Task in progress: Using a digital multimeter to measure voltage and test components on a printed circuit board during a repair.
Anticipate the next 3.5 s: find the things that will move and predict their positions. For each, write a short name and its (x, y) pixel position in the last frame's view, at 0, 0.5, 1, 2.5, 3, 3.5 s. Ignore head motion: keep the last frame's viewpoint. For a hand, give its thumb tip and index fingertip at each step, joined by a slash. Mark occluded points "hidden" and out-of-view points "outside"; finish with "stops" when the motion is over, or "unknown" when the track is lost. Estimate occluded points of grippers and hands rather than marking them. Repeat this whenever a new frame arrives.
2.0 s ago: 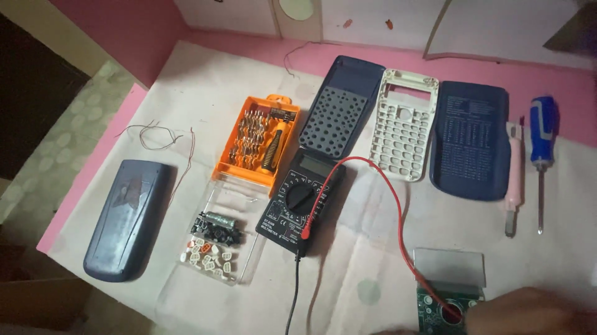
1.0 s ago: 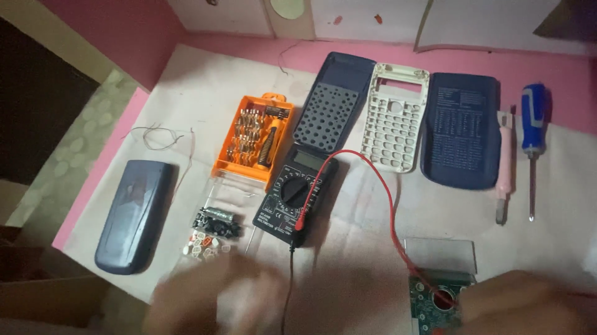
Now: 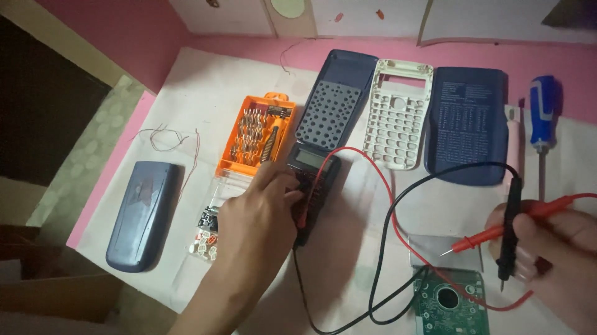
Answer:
red multimeter probe: (508, 228) (507, 229) (509, 231) (546, 328) (569, 242) hidden
black multimeter probe: (509, 231) (512, 231) (508, 235) outside outside (346, 317)
left hand: (290, 194)/(293, 191) (289, 190)/(298, 193) (290, 191)/(296, 195) outside/(471, 334) outside outside/(336, 329)
right hand: (516, 213)/(492, 223) (494, 204)/(471, 215) (489, 197)/(464, 211) outside (532, 239)/(512, 255) outside/(594, 188)

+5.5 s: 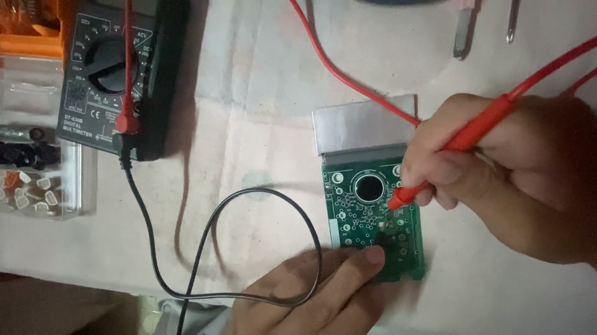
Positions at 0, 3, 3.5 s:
red multimeter probe: (457, 144) (461, 164) (439, 183)
black multimeter probe: (375, 249) (388, 283) (386, 301)
green circuit board with LCD: (370, 191) (370, 191) (365, 207)
left hand: (376, 278)/(385, 282) (409, 245)/(397, 244) (395, 276)/(396, 271)
right hand: (432, 170)/(424, 181) (389, 204)/(384, 199) (361, 233)/(375, 223)

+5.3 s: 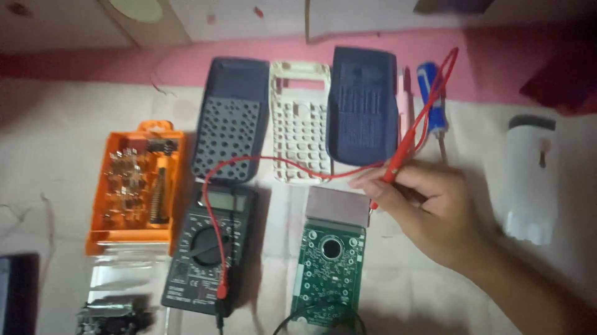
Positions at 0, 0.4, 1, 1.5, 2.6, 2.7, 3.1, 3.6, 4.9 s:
red multimeter probe: (396, 164) (416, 190) (414, 212) (406, 204) (407, 207) (406, 207) (407, 206) (407, 209) (406, 216)
black multimeter probe: hidden (385, 328) outside stops
right hand: (370, 185)/(357, 186) (378, 196)/(375, 210) (374, 226)/(366, 244) (377, 215)/(365, 234) (373, 215)/(367, 236) (372, 215)/(367, 236) (373, 214)/(367, 234) (373, 217)/(367, 238) (374, 222)/(364, 242)

